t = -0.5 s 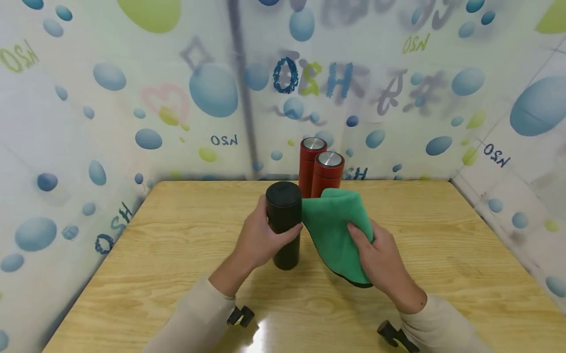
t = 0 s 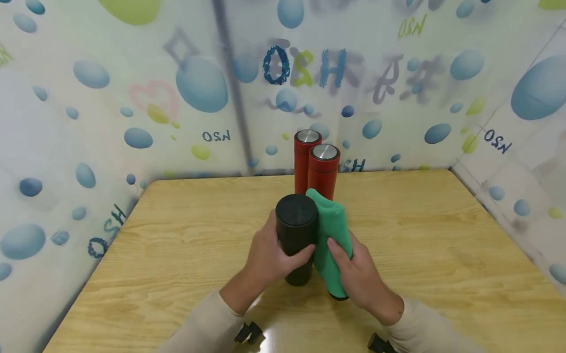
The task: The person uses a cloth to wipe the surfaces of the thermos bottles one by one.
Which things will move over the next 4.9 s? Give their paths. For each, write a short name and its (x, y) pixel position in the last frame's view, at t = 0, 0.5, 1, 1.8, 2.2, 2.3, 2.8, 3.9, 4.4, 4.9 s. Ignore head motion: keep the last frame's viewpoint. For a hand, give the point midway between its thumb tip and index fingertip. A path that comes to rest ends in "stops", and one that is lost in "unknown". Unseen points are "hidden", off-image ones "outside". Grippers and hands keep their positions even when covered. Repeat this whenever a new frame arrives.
green cloth with black trim: (332, 242) (331, 244) (327, 244) (330, 242) (327, 253) (328, 252) (330, 250) (327, 251) (332, 247) (328, 250)
right hand: (322, 232) (320, 239) (310, 246) (313, 249) (311, 244) (313, 243) (315, 246) (311, 246) (317, 243) (312, 244)

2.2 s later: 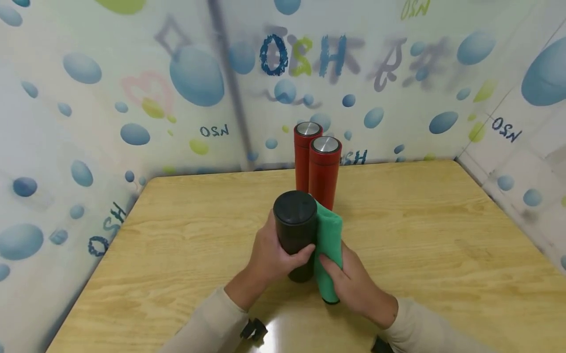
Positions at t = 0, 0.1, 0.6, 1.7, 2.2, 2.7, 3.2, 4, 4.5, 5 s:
green cloth with black trim: (329, 249) (329, 249) (332, 246) (329, 247) (334, 243) (329, 247) (336, 239) (335, 243) stops
right hand: (312, 241) (314, 240) (316, 243) (312, 243) (318, 240) (313, 241) (324, 239) stops

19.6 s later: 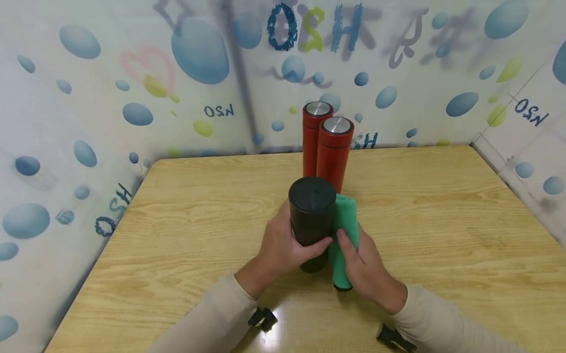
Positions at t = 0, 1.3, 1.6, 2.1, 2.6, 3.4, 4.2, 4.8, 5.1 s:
black thermos bottle: (312, 227) (269, 195) (261, 196) (262, 197) (269, 199) (283, 205) (285, 210) stops
green cloth with black trim: (345, 237) (339, 229) (333, 238) (331, 241) (335, 231) (360, 219) (357, 224) stops
left hand: (314, 217) (255, 176) (240, 180) (242, 184) (267, 190) (301, 197) (306, 203) (305, 201) (303, 198)
right hand: (330, 223) (340, 217) (338, 215) (336, 215) (346, 212) (366, 208) (354, 213) stops

